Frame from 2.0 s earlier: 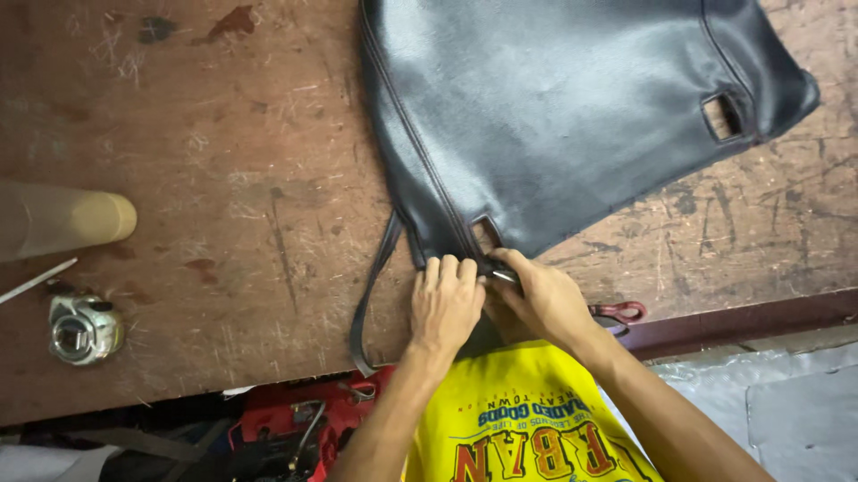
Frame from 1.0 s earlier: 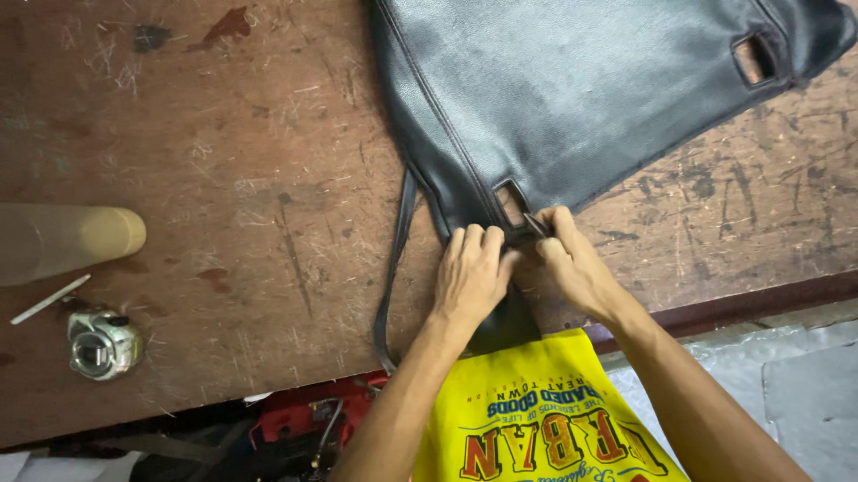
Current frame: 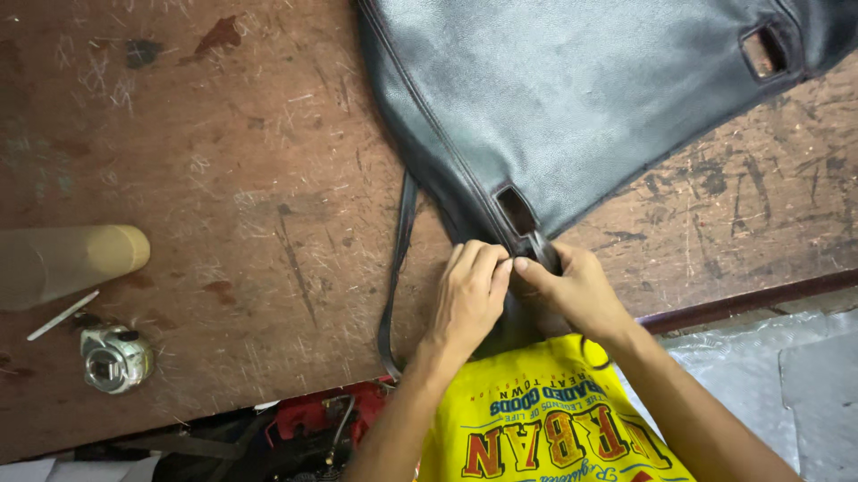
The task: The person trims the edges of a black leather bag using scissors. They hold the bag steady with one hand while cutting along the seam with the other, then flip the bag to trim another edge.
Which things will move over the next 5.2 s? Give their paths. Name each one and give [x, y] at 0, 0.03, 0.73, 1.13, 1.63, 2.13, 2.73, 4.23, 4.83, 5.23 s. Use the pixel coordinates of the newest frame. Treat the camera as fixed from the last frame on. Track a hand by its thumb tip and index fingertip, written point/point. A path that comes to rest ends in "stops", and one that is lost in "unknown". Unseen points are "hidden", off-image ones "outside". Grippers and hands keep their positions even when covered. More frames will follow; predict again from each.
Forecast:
black leather bag: [550, 54] [550, 51] [552, 34] [555, 27] [553, 30] [565, 36] [575, 42] [575, 56] [577, 50] [556, 74]
red-handled scissors: [560, 288] [559, 287] [563, 262] [563, 273] [565, 270] [566, 272] [589, 274] [592, 270] [609, 270] [598, 275]
left hand: [507, 262]/[503, 256] [507, 262]/[503, 255] [499, 257]/[496, 252] [503, 251]/[497, 246] [504, 250]/[501, 226] [515, 253]/[513, 230] [527, 260]/[524, 243] [542, 256]/[538, 247] [541, 248]/[542, 238] [530, 258]/[534, 247]
right hand: [521, 264]/[523, 267] [520, 263]/[519, 268] [530, 251]/[543, 257] [520, 249]/[524, 257] [524, 242]/[529, 254] [527, 254]/[531, 257] [538, 257]/[548, 260] [551, 248]/[561, 261] [566, 253]/[581, 263] [552, 258]/[569, 268]

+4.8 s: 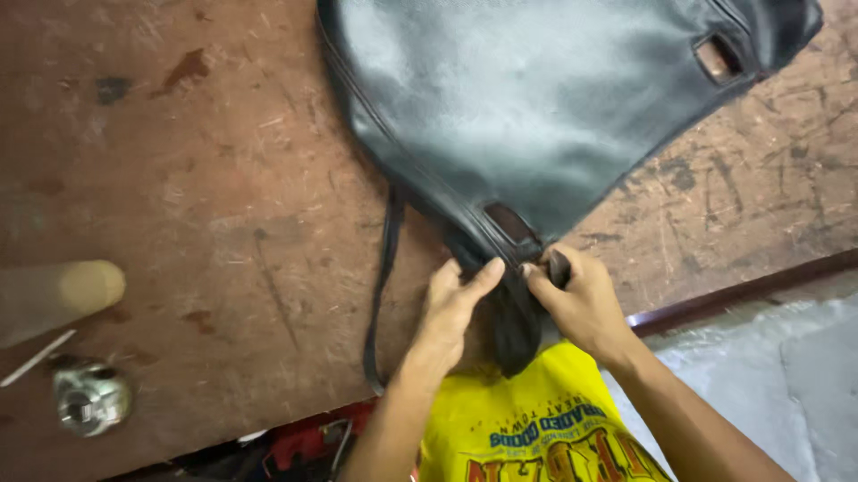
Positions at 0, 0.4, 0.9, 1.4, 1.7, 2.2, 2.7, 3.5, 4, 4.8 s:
black leather bag: [516, 70] [502, 92] [497, 97] [499, 100] [501, 99] [501, 99] [509, 99] stops
red-handled scissors: [570, 284] [560, 289] [548, 289] [554, 297] [555, 298] [556, 303] [573, 297] [576, 299] [572, 296] [568, 314]
left hand: [497, 266]/[502, 255] [491, 276]/[498, 264] [487, 279]/[499, 268] [490, 284]/[503, 279] [491, 278]/[505, 274] [512, 312]/[468, 279] [510, 283]/[506, 274] [520, 290]/[516, 276] [517, 284]/[513, 277] [513, 294]/[509, 284]
right hand: [526, 269]/[543, 278] [514, 275]/[532, 283] [510, 282]/[511, 279] [508, 282]/[511, 285] [512, 280]/[514, 285] [519, 286]/[529, 294] [530, 283]/[536, 285] [534, 286]/[547, 298] [531, 282]/[547, 291] [527, 294]/[527, 295]

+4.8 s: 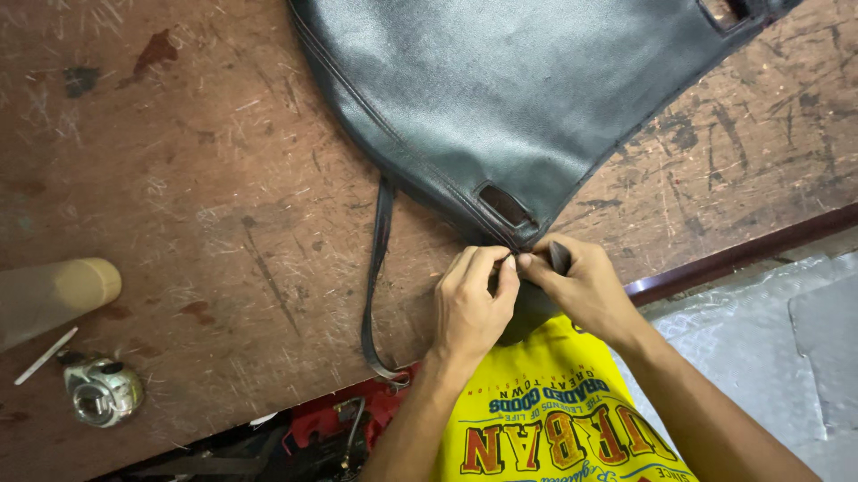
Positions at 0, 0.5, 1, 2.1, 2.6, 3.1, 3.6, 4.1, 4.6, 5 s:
black leather bag: [499, 48] [485, 56] [484, 41] [492, 58] [481, 74] [480, 73] [478, 69] [477, 69] [479, 61] [481, 59]
red-handled scissors: [570, 278] [557, 278] [565, 266] [599, 312] [583, 322] [576, 322] [581, 323] [573, 324] [577, 327] [584, 323]
left hand: [510, 261]/[505, 250] [496, 267]/[488, 255] [500, 257]/[493, 237] [498, 270]/[495, 262] [489, 275]/[485, 266] [488, 276]/[484, 267] [487, 275]/[482, 268] [491, 277]/[483, 272] [489, 277]/[481, 275] [497, 273]/[488, 262]
right hand: [526, 260]/[525, 261] [511, 263]/[519, 261] [514, 254]/[519, 249] [543, 285]/[549, 274] [522, 289]/[529, 281] [516, 289]/[521, 281] [517, 291]/[523, 281] [510, 286]/[513, 271] [512, 291]/[513, 276] [511, 278]/[527, 281]

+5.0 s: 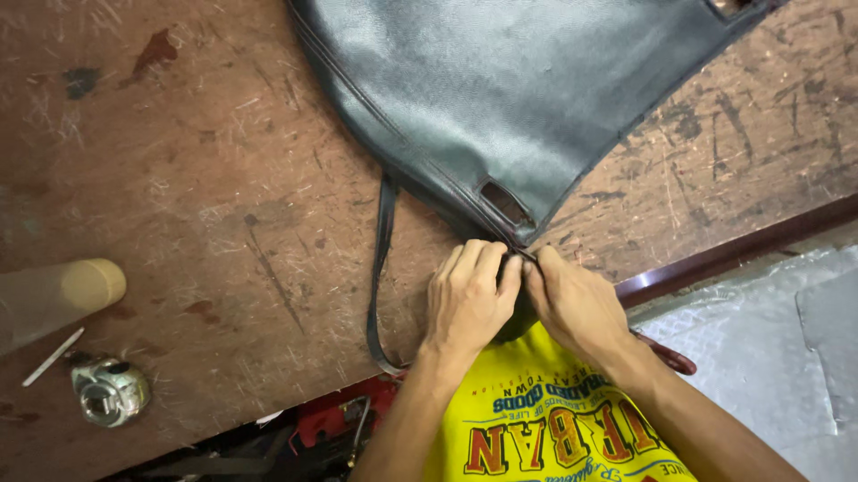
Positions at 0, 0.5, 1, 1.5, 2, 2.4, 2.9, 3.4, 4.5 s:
black leather bag: [496, 46] [503, 48] [503, 47] [504, 40] outside outside outside outside outside
red-handled scissors: [603, 311] [604, 308] [606, 317] [607, 322] [618, 304] [629, 315] [621, 295] [641, 275] [665, 252]
left hand: [515, 261]/[506, 251] [516, 260]/[507, 263] [518, 257]/[510, 265] [525, 263]/[513, 271] [535, 248]/[526, 256] [535, 267]/[533, 264] [543, 268]/[537, 261] [546, 260]/[537, 245] [555, 259]/[538, 237]
right hand: [528, 268]/[543, 270] [529, 269]/[540, 270] [536, 276]/[544, 275] [533, 276]/[547, 278] [539, 259]/[559, 258] [553, 271]/[567, 274] [546, 262]/[564, 258] [562, 253]/[562, 249] [575, 252]/[589, 244]

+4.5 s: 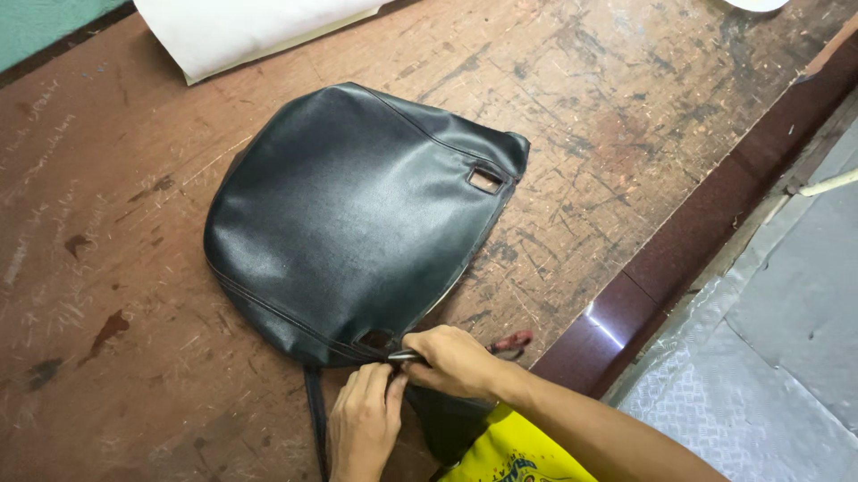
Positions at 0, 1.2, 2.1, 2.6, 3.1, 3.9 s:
red-handled scissors: [459, 351] [458, 335] [465, 341] [460, 335] stops

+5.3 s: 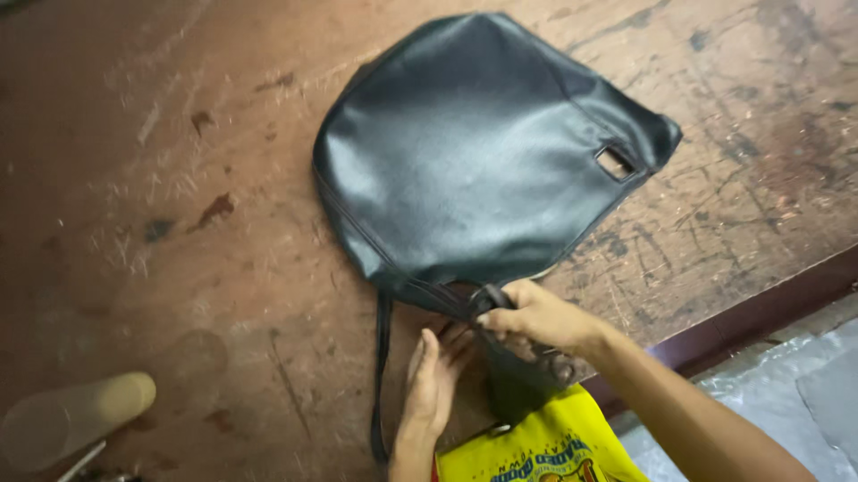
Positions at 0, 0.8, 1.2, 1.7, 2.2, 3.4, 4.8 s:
black leather bag: [476, 161] [458, 172] [440, 141] [444, 161] [440, 153] [439, 158] [428, 165]
red-handled scissors: [523, 332] [567, 288] [600, 201] [539, 295] [494, 301] [493, 314] [483, 335]
left hand: [428, 332]/[450, 316] [434, 313]/[422, 299] [445, 292]/[430, 292] [439, 293]/[433, 286] [435, 288]/[436, 276] [450, 292]/[438, 288] [433, 294]/[429, 290]
right hand: [485, 323]/[495, 334] [504, 286]/[519, 261] [533, 177]/[525, 175] [525, 295]/[521, 275] [460, 289]/[460, 293] [458, 287]/[466, 298] [460, 298]/[452, 294]

